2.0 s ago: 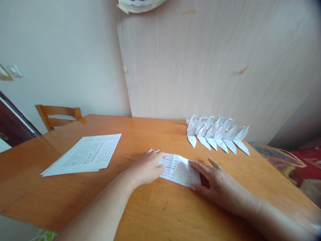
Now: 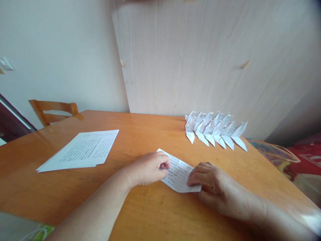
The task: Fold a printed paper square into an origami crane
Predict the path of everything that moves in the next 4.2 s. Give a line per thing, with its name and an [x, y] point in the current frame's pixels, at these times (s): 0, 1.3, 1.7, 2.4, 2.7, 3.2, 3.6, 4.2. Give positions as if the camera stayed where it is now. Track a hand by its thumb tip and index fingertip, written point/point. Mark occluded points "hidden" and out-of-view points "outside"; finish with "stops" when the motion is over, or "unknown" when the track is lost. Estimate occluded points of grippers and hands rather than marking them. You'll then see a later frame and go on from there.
folded printed paper square: [177, 174] [175, 167] [175, 168] [174, 167] [173, 166] stops
left hand: [164, 171]/[167, 172] [176, 178]/[168, 172] [174, 180]/[168, 172] [174, 179]/[168, 172] [176, 179]/[169, 172] [165, 179]/[166, 172] [163, 180]/[166, 173] [171, 181]/[166, 172]
right hand: [198, 190]/[192, 194] [191, 170]/[188, 168] [190, 169]/[186, 169] [189, 175]/[182, 170] [189, 185]/[177, 176] [187, 193]/[177, 180] [188, 194]/[177, 179] [189, 196]/[178, 179]

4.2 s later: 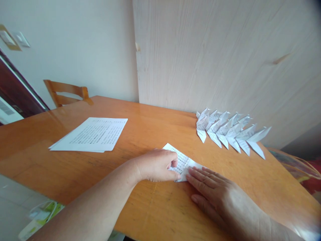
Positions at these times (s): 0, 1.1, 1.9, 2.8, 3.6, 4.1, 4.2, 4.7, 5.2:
left hand: [180, 179]/[175, 168] [178, 179]/[174, 168] [182, 181]/[175, 167] [185, 183]/[193, 168] [184, 183]/[193, 167] [184, 184]/[190, 166] stops
right hand: [197, 196]/[186, 177] [197, 197]/[186, 177] [197, 197]/[185, 176] [197, 198]/[184, 179] [197, 221]/[183, 179] [204, 217]/[194, 177] [210, 215]/[199, 177] [222, 208]/[212, 176] [227, 194]/[219, 178]

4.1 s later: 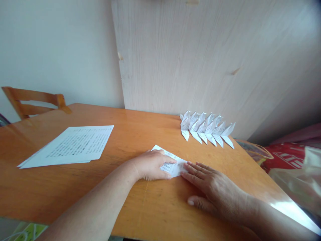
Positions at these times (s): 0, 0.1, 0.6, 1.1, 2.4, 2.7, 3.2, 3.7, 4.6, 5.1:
left hand: [172, 179]/[177, 164] [172, 180]/[176, 163] [170, 179]/[177, 162] [171, 179]/[177, 163] [164, 179]/[172, 167] [164, 180]/[172, 160] [166, 179]/[171, 161] [163, 176]/[170, 161] [165, 176]/[170, 161] [169, 182]/[171, 161]
right hand: [191, 204]/[180, 172] [195, 201]/[185, 171] [204, 194]/[195, 169] [207, 181]/[201, 170] [174, 178]/[176, 175] [172, 178]/[175, 175] [173, 179]/[175, 175] [173, 178]/[175, 176] [169, 179]/[174, 174] [173, 178]/[175, 173]

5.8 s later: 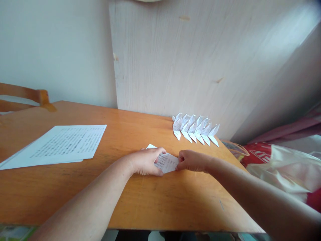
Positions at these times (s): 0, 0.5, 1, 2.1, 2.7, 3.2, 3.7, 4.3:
folded printed paper square: [165, 162] [166, 162] [165, 161] [174, 153] [171, 137] [172, 157] [173, 163] [170, 160]
left hand: [162, 177]/[165, 158] [162, 176]/[164, 156] [162, 175]/[164, 155] [166, 163]/[169, 155] [164, 142]/[164, 145] [166, 149]/[161, 139] [157, 159]/[163, 159] [157, 161]/[162, 158]
right hand: [179, 171]/[182, 165] [192, 168]/[193, 164] [194, 165]/[193, 163] [192, 156]/[195, 160] [197, 135]/[193, 143] [184, 157]/[184, 146] [191, 172]/[181, 158] [184, 177]/[174, 170]

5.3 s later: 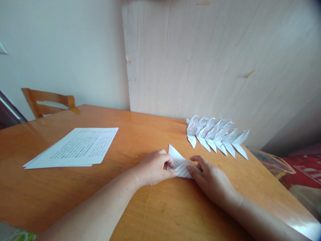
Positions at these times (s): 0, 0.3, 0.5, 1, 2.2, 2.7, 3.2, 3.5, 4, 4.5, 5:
left hand: [178, 174]/[173, 169] [176, 174]/[173, 169] [174, 172]/[173, 170] [173, 171]/[172, 169] [172, 174]/[172, 169] [172, 173]/[173, 169] [170, 173]/[172, 169] [170, 172]/[172, 169] [172, 173]/[182, 171] stops
right hand: [191, 168]/[191, 162] [193, 170]/[188, 167] [196, 176]/[185, 169] [188, 186]/[185, 176] [189, 185]/[185, 175] [188, 185]/[185, 175] [188, 184]/[184, 174] [189, 185]/[184, 174] [189, 184]/[184, 174] [189, 194]/[185, 172] [182, 207]/[177, 175]

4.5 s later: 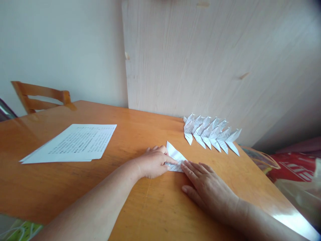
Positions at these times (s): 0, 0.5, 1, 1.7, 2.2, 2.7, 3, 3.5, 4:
left hand: [170, 167]/[179, 165] [171, 167]/[179, 164] [170, 167]/[178, 165] [169, 167]/[178, 164] [170, 168]/[178, 164] [171, 168]/[179, 164] [169, 169]/[177, 164] [164, 167]/[175, 164] [161, 167]/[175, 162]
right hand: [185, 186]/[181, 166] [178, 197]/[174, 169] [181, 199]/[178, 172] [210, 203]/[203, 177] [189, 169]/[186, 169] [179, 174]/[181, 171] [176, 174]/[179, 173] [171, 170]/[179, 173] [169, 170]/[177, 173]

